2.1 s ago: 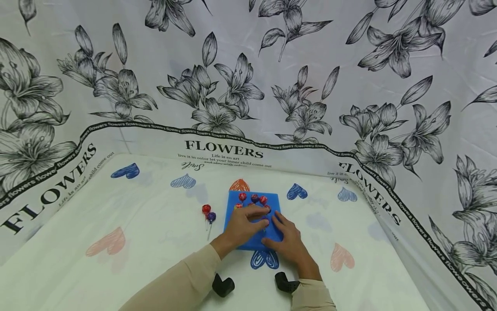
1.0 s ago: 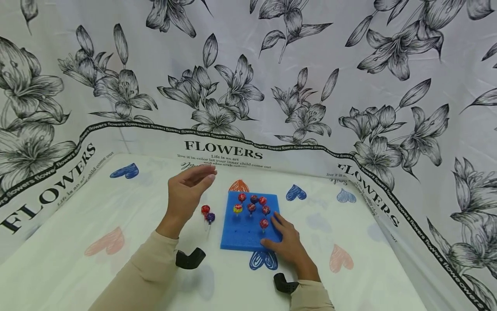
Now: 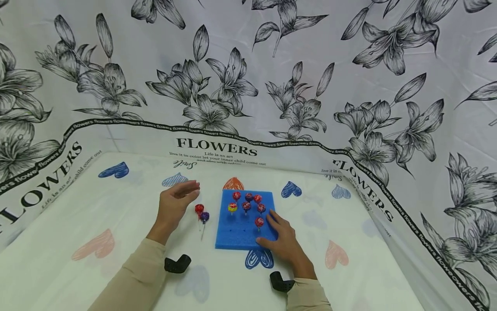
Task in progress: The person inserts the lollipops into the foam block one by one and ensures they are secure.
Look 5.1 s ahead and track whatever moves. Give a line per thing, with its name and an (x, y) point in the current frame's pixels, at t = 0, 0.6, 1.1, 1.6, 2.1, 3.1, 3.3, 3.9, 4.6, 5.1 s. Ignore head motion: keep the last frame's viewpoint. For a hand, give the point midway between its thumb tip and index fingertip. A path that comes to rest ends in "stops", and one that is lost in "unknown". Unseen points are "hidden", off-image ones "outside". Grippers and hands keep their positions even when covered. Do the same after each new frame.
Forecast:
red lollipop: (200, 209) (200, 209) (199, 209) (197, 205) (191, 195) (201, 188) (208, 191) (231, 199) (245, 209) (246, 216)
left hand: (191, 188) (191, 196) (194, 203) (192, 201) (185, 195) (199, 188) (205, 190) (226, 200) (242, 210) (243, 216)

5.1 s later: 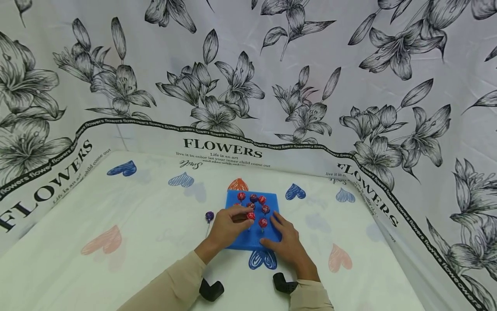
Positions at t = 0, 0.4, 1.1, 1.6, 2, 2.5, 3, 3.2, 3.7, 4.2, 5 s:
left hand: (248, 216) (247, 219) (248, 222) (247, 224) (248, 224) (243, 214) (226, 195) (216, 191) (198, 185) (201, 193) (203, 206)

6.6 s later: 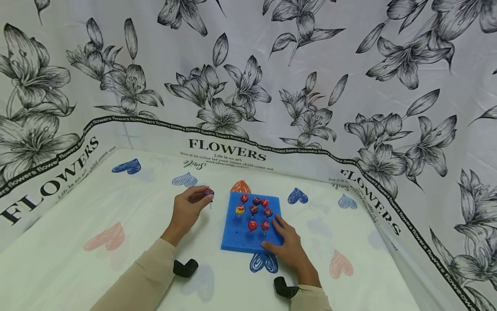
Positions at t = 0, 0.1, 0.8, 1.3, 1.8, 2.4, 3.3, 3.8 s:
purple lollipop: (209, 194) (210, 192) (222, 186) (237, 200) (239, 214) (237, 218) (239, 222) (239, 223)
left hand: (205, 193) (206, 192) (215, 185) (231, 200) (235, 214) (233, 217) (235, 222) (235, 225)

